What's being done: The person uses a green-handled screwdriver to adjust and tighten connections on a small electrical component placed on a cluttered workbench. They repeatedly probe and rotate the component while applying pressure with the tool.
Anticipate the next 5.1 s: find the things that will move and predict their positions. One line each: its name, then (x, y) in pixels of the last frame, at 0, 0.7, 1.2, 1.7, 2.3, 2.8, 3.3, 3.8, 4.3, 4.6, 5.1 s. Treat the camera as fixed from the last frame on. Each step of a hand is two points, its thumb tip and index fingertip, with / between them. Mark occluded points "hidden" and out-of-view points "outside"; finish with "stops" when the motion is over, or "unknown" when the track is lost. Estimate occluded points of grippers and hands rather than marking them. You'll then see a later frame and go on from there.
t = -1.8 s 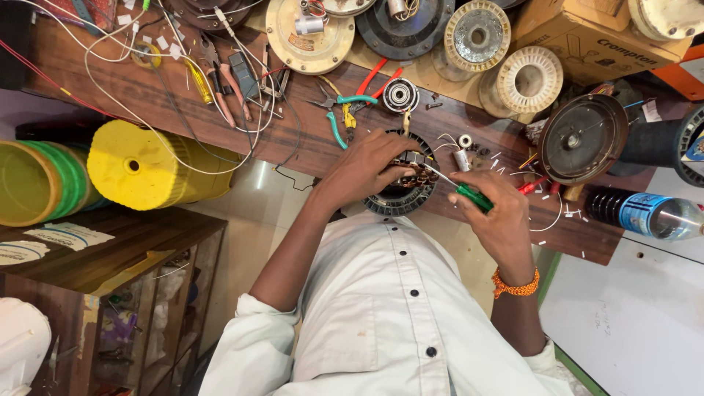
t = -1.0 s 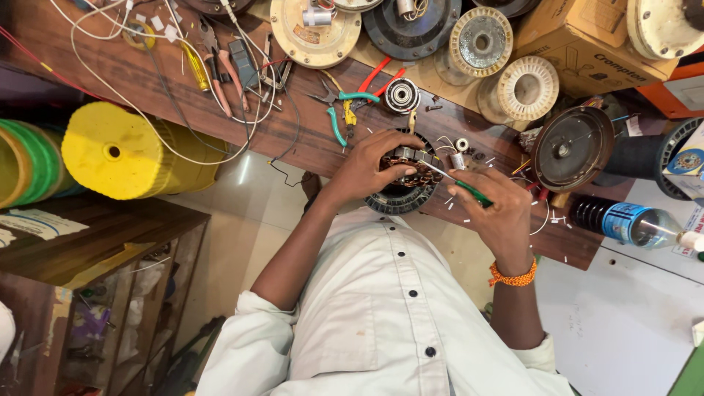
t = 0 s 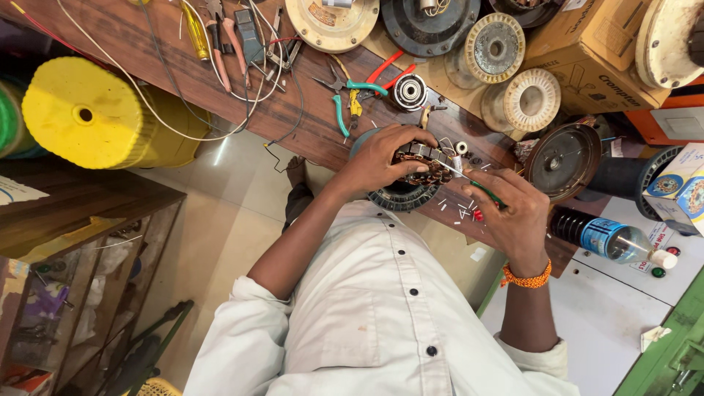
green-handled screwdriver: (473, 183) (470, 179) (468, 181) (468, 181) (463, 175) (455, 166) (519, 180) (479, 192) (481, 194) (461, 200) (435, 192)
copper-wound fan stator with shaft: (420, 163) (418, 164) (417, 165) (416, 165) (416, 165) (418, 162) (421, 162) (417, 171) (410, 175) (397, 171) (393, 171)
left hand: (425, 171)/(431, 143) (422, 170)/(433, 142) (423, 171)/(434, 140) (423, 171)/(432, 143) (422, 171)/(431, 143) (423, 168)/(433, 139) (423, 167)/(428, 139) (422, 183)/(438, 149) (414, 182)/(430, 153) (395, 180)/(402, 153) (390, 180)/(396, 153)
right hand: (465, 187)/(472, 169) (464, 183)/(468, 166) (467, 182)/(471, 168) (464, 187)/(466, 171) (465, 188)/(463, 169) (458, 178)/(456, 161) (513, 179)/(517, 166) (471, 192)/(479, 179) (474, 197)/(480, 181) (454, 204)/(462, 190) (429, 197)/(435, 180)

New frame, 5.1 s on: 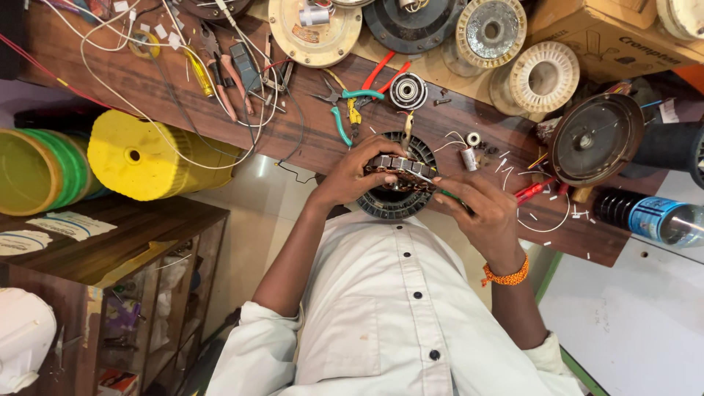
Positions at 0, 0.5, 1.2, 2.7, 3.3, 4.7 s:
green-handled screwdriver: (442, 190) (440, 180) (461, 182) (471, 186) (468, 192) (439, 191)
left hand: (397, 182)/(401, 154) (400, 178)/(405, 150) (419, 185)/(434, 152) (418, 182)/(428, 142) (419, 183)/(419, 154) (410, 179)/(409, 152)
right hand: (437, 196)/(440, 178) (446, 196)/(446, 179) (467, 192)/(466, 176) (463, 190)/(469, 174) (460, 196)/(466, 180) (437, 202)/(441, 184)

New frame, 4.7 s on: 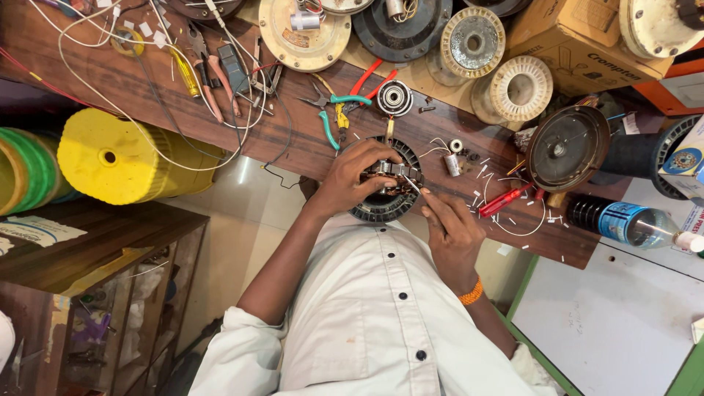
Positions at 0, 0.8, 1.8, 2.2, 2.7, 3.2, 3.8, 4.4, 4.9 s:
green-handled screwdriver: (425, 196) (445, 186) (445, 177) (454, 184) (448, 199) (423, 198) (422, 192) (445, 191) (447, 191)
left hand: (396, 184)/(396, 158) (397, 185)/(400, 154) (398, 183)/(407, 147) (394, 177)/(397, 150) (396, 185)/(395, 159) (380, 190)/(380, 167) (387, 190)/(385, 164) (402, 192)/(405, 163) (410, 195)/(410, 163)
right hand: (423, 207)/(426, 189) (442, 193)/(444, 177) (450, 189)/(445, 173) (451, 188)/(454, 172) (443, 203)/(448, 188) (420, 205)/(424, 189) (423, 206)/(422, 188) (442, 200)/(441, 180) (446, 202)/(446, 184)

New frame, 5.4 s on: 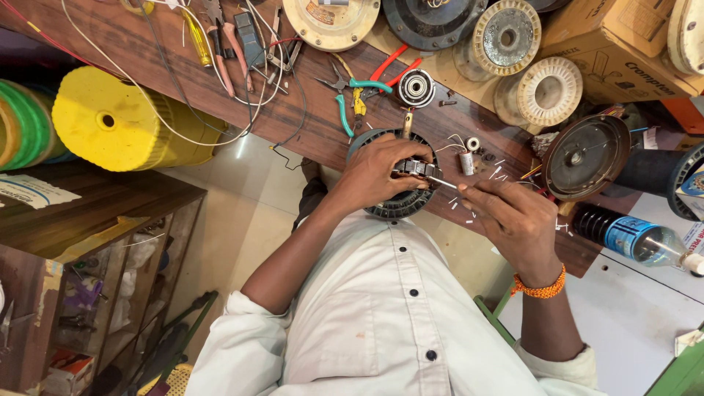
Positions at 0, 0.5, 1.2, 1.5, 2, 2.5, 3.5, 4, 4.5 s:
green-handled screwdriver: (464, 190) (460, 187) (454, 177) (459, 186) (462, 187) (467, 183) (468, 173) (489, 181) (473, 180)
copper-wound fan stator with shaft: (409, 173) (407, 171) (402, 164) (404, 168) (409, 169) (413, 164) (421, 163) stops
left hand: (426, 190)/(426, 159) (425, 188)/(424, 157) (415, 181)/(423, 150) (419, 186)/(423, 155) (424, 184)/(428, 154) (425, 179)/(433, 148) (431, 174)/(437, 144) stops
right hand: (463, 202)/(464, 185) (462, 201)/(461, 183) (458, 188)/(458, 173) (460, 196)/(463, 180) (461, 197)/(462, 182) (464, 192)/(467, 174) (476, 191)/(474, 170) (485, 188)/(484, 171) (470, 189)/(472, 171)

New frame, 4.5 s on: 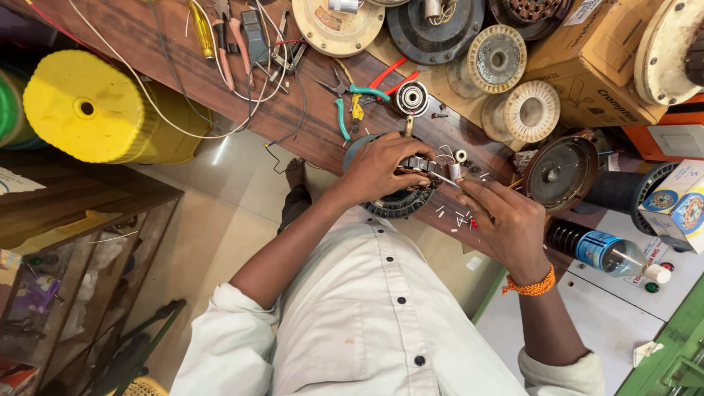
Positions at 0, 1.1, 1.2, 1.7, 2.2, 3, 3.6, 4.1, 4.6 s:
green-handled screwdriver: (463, 189) (472, 196) (470, 197) (445, 208) (434, 196) (437, 182) (459, 194) (461, 193) (449, 195)
copper-wound fan stator with shaft: (411, 171) (405, 170) (408, 172) (398, 175) stops
left hand: (424, 183)/(429, 155) (409, 177)/(414, 149) (413, 181)/(420, 152) (389, 180)/(396, 156) (402, 184)/(404, 159) (390, 175)/(392, 145) (408, 187)/(418, 152) (407, 184)/(413, 154) (402, 183)/(408, 155)
right hand: (460, 197)/(462, 181) (468, 204)/(475, 185) (465, 203)/(471, 186) (436, 213)/(443, 196) (426, 201)/(434, 185) (441, 197)/(446, 181) (452, 202)/(457, 181) (454, 198)/(460, 180) (443, 199)/(447, 181)

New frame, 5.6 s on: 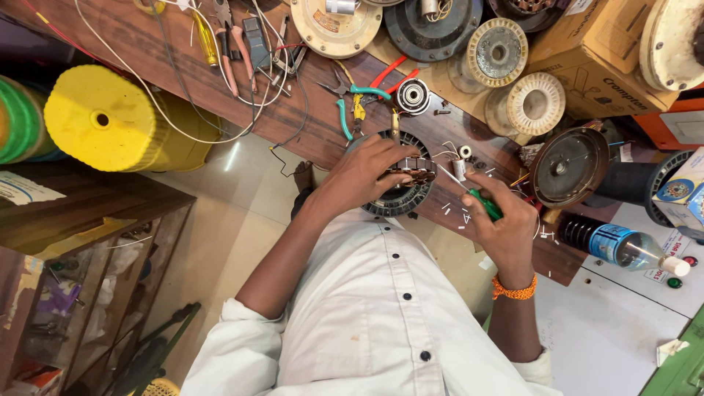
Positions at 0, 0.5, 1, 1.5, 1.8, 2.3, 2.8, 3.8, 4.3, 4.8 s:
green-handled screwdriver: (471, 192) (465, 195) (468, 185) (457, 188) (448, 197) (454, 198) (446, 204) (450, 186) (453, 176) (453, 190)
left hand: (407, 183)/(414, 149) (401, 188)/(405, 152) (423, 183)/(427, 155) (420, 186)/(424, 158) (416, 187)/(421, 161) (415, 185)/(418, 158) (413, 181)/(417, 155) (391, 176)/(391, 147) (404, 177)/(412, 148) (413, 182)/(417, 156)
right hand: (463, 195)/(470, 176) (458, 201)/(464, 184) (462, 191)/(469, 168) (439, 191)/(448, 171) (433, 195)/(442, 181) (434, 192)/(447, 186) (429, 193)/(439, 192) (431, 182)/(443, 178) (435, 177)/(439, 168) (432, 187)/(434, 180)

